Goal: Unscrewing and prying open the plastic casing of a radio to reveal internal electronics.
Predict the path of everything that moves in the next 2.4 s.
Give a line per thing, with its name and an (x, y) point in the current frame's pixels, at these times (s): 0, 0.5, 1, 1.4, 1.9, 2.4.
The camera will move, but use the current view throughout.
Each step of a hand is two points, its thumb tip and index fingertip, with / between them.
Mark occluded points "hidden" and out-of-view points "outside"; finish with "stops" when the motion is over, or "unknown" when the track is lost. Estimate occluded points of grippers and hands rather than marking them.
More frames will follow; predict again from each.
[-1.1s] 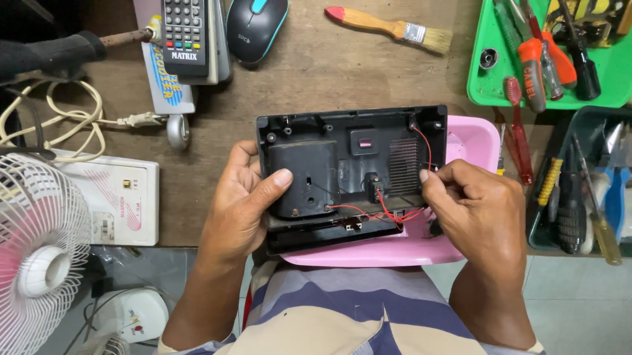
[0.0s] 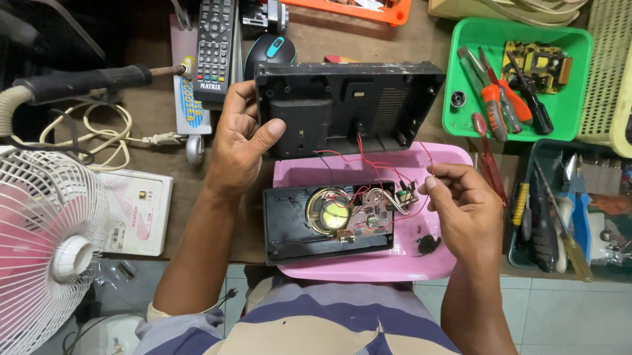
black plastic radio back cover: (348, 108) (341, 99) (334, 95) (336, 93) (341, 96) (340, 90)
thin red radio wire: (431, 179) (433, 187) (427, 184) (423, 181) (423, 181) (417, 182)
left hand: (280, 118)/(268, 85) (279, 114)/(266, 81) (278, 110)/(264, 79) (274, 105)/(258, 75) (273, 110)/(262, 79) (349, 168)/(350, 143)
right hand: (431, 179)/(430, 168) (433, 188)/(434, 162) (428, 186)/(424, 174) (425, 187)/(419, 177) (425, 186)/(419, 178) (411, 189)/(408, 189)

